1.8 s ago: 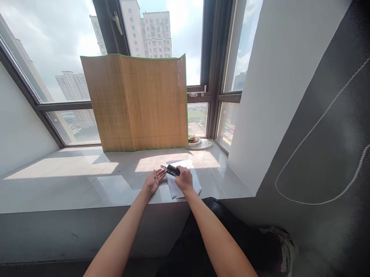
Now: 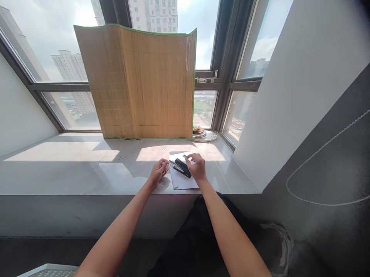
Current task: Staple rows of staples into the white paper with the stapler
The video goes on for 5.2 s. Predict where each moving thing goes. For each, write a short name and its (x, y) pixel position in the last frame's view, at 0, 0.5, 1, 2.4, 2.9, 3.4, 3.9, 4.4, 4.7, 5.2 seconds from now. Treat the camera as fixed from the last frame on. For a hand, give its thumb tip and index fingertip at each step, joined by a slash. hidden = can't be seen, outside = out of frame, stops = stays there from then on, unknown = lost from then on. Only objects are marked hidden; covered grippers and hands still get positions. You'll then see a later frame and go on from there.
strip of metal staples: (185, 156) (205, 153) (205, 150) stops
strip of metal staples: hidden hidden hidden (164, 165) (154, 187) (153, 182) (169, 156) (173, 162) hidden hidden
left hand: (168, 161)/(169, 165) (164, 160)/(164, 165) (167, 153)/(170, 152) (163, 162)/(166, 164) (155, 171)/(158, 171) (157, 182)/(157, 183) (171, 158)/(173, 155) (173, 160)/(174, 164) (175, 161)/(176, 162) (174, 161)/(175, 160)
right hand: (188, 158)/(186, 161) (207, 155)/(205, 155) (211, 156)/(211, 151) (177, 170)/(175, 166) (184, 168)/(183, 163) (186, 170)/(183, 165) stops

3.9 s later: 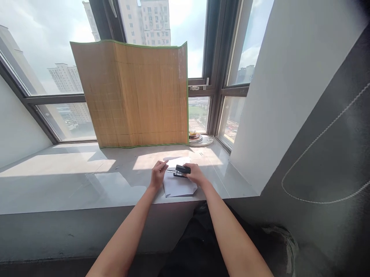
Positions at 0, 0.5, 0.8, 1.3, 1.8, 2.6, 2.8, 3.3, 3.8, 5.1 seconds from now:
black stapler with orange button: (183, 171) (183, 171) (182, 171) (183, 171) (183, 171) (186, 169) (188, 169) (183, 175) (185, 170) (198, 169)
left hand: (168, 165)/(170, 161) (170, 166)/(172, 170) (172, 167)/(174, 168) (171, 167)/(172, 166) (174, 171)/(175, 171) (175, 170)/(176, 171) (174, 170)/(174, 170) (177, 179)/(174, 169) (175, 172)/(173, 169) (173, 173)/(176, 173)
right hand: (185, 175)/(181, 170) (186, 175)/(182, 170) (186, 175)/(181, 171) (186, 175)/(182, 170) (186, 175)/(182, 170) (186, 172)/(183, 167) (187, 171)/(186, 165) (182, 178)/(179, 172) (183, 171)/(181, 166) (200, 172)/(193, 165)

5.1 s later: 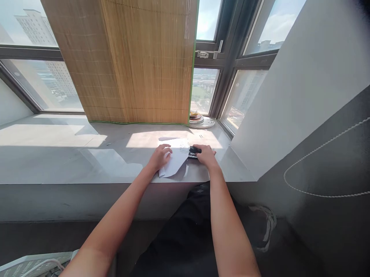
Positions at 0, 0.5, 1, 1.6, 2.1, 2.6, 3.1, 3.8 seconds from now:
black stapler with orange button: (196, 152) (196, 151) (190, 150) (187, 149) (186, 150) (185, 151) (199, 149) (182, 150)
white paper sheets: (174, 157) (174, 160) (175, 160) (175, 161) (175, 161) (175, 161) (175, 161) (176, 164)
left hand: (169, 154)/(172, 154) (178, 167)/(186, 162) (184, 171)/(188, 158) (185, 173)/(188, 159) (185, 173)/(188, 159) (185, 172)/(187, 160) (185, 172)/(187, 160) (143, 148)/(142, 145)
right hand: (198, 154)/(191, 146) (197, 150)/(192, 146) (191, 150)/(185, 145) (189, 150)/(181, 146) (188, 152)/(179, 149) (187, 154)/(179, 149) (203, 152)/(201, 146) (185, 156)/(183, 151)

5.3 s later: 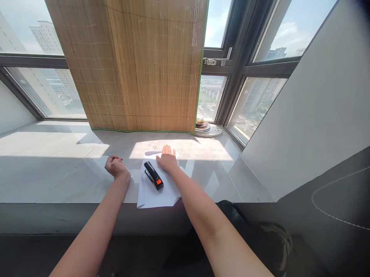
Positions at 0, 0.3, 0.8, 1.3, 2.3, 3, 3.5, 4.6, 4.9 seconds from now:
black stapler with orange button: (154, 175) (154, 175) (154, 175) (179, 167) (180, 170) (180, 170) (178, 169) (177, 162) (181, 171)
right hand: (157, 156)/(163, 146) (178, 156)/(181, 148) (180, 165)/(184, 166) (184, 175)/(182, 171) (190, 171)/(189, 168) (191, 173)/(188, 167) (180, 175)/(179, 169) (179, 168)/(179, 164) (180, 177)/(186, 174)

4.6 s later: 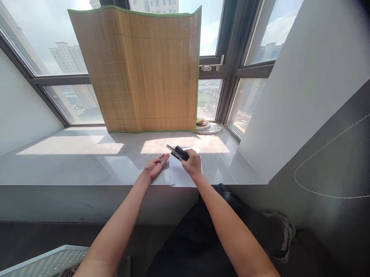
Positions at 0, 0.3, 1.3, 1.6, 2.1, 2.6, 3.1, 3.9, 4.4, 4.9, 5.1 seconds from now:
black stapler with orange button: (180, 154) (184, 161) stops
strip of metal staples: (161, 145) (161, 145) (161, 145) (161, 145) (164, 147) (166, 150) (170, 153) (172, 156) hidden hidden hidden
strip of metal staples: (159, 162) (163, 160) (178, 154) (204, 150) (203, 142) stops
left hand: (161, 160)/(164, 153) (160, 152)/(162, 152) (166, 156)/(167, 153) (158, 148)/(160, 147) (160, 149)/(164, 146) (161, 150)/(166, 150) (170, 153)/(173, 151) (173, 155)/(174, 154) (173, 159)/(176, 157) stops
right hand: (182, 157)/(181, 154) (183, 166)/(187, 163) (183, 155)/(179, 155) (208, 153)/(204, 153) (206, 147)/(203, 144) (206, 153)/(202, 152) (183, 166)/(186, 162) (185, 167)/(187, 164) stops

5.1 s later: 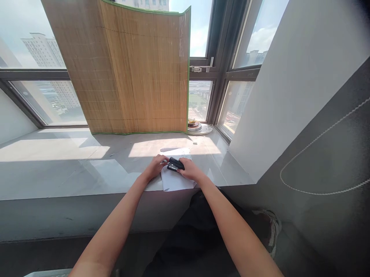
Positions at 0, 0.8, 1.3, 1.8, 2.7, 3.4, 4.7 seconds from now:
black stapler with orange button: (176, 165) (184, 161) (181, 163) (185, 162) (205, 157) (200, 158) (193, 157)
left hand: (166, 163)/(169, 162) (169, 163)/(171, 163) (171, 165)/(170, 164) (171, 166)/(170, 164) (171, 160)/(169, 162) (188, 167)/(190, 156) (191, 166)/(192, 156)
right hand: (178, 170)/(179, 168) (183, 163)/(182, 159) (181, 165)/(180, 160) (184, 165)/(183, 161) (203, 159)/(203, 153) (201, 161)/(197, 154) (197, 160)/(188, 154)

